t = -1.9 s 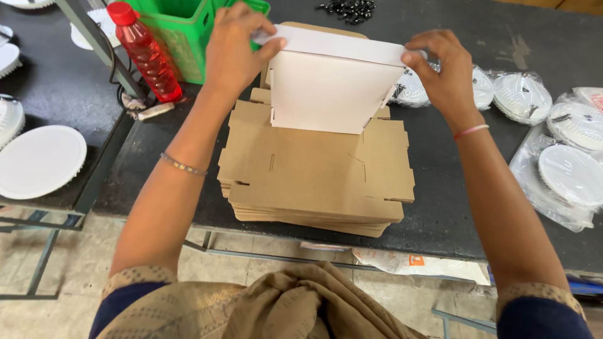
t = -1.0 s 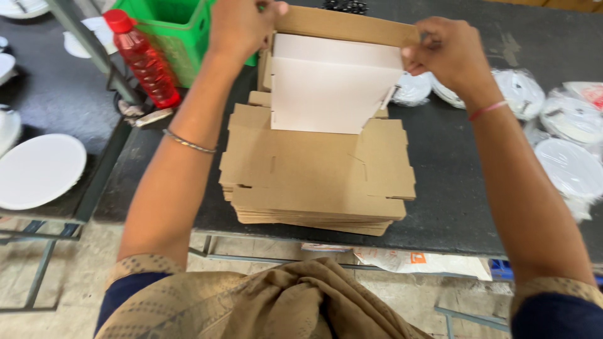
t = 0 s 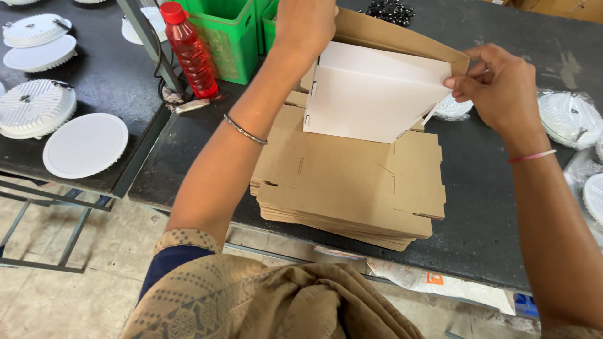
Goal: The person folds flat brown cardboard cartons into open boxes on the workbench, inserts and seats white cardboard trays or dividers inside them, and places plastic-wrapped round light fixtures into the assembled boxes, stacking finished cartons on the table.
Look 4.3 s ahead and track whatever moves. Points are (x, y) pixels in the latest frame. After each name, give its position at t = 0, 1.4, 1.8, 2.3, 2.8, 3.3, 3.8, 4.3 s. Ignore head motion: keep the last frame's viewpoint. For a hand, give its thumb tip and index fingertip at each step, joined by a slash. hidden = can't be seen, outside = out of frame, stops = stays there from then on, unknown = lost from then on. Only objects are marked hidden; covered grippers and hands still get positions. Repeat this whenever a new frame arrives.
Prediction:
assembled white cardboard box: (374, 87) (375, 94) (496, 146) outside outside outside outside hidden
left hand: (327, 9)/(323, 11) (339, 100)/(329, 51) (446, 186)/(485, 176) outside outside outside outside outside
right hand: (451, 80)/(461, 60) (460, 238)/(463, 223) (537, 268)/(499, 238) outside outside outside unknown

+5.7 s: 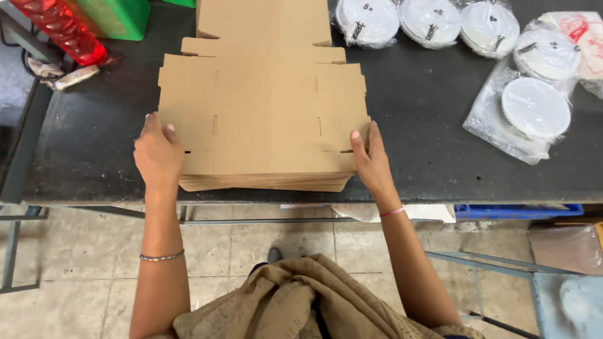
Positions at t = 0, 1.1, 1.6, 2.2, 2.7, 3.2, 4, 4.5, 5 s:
brown foldable carton blank with white outer side: (266, 105) (277, 80) (281, 92) (282, 80) (279, 82) (263, 87) (278, 93) (279, 91) (268, 92)
left hand: (170, 126)/(157, 113) (237, 143)/(231, 111) (237, 62)/(227, 62) (247, 63)/(243, 33) (254, 24)/(247, 33) (138, 83)/(160, 91) (257, 171)/(261, 145) (286, 145)/(274, 97) (222, 123)/(191, 93)
right hand: (354, 135)/(374, 124) (323, 132)/(336, 106) (339, 63)/(330, 81) (304, 74)/(342, 47) (289, 47)/(300, 46) (391, 76)/(367, 88) (276, 184)/(283, 157) (257, 194)/(266, 165) (260, 186)/(262, 150)

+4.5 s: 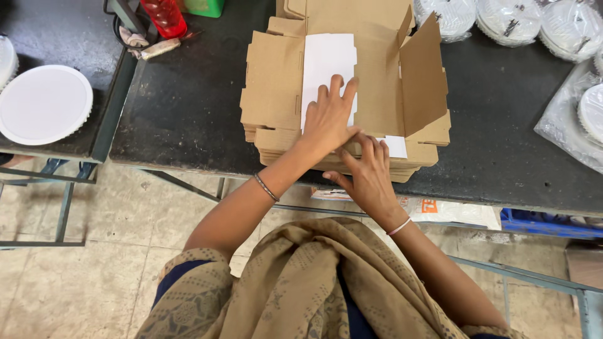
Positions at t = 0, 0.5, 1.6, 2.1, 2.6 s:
brown foldable carton blank with white outer side: (360, 75) (351, 75) (351, 64) (351, 66) (349, 71)
left hand: (356, 131)/(353, 81) (297, 103)/(271, 71) (293, 1)/(306, 13) outside/(308, 17) (278, 2)/(303, 18)
right hand: (325, 176)/(337, 148) (334, 168)/(343, 132) (370, 131)/(364, 125) (368, 134)/(360, 125) (359, 131)/(355, 127)

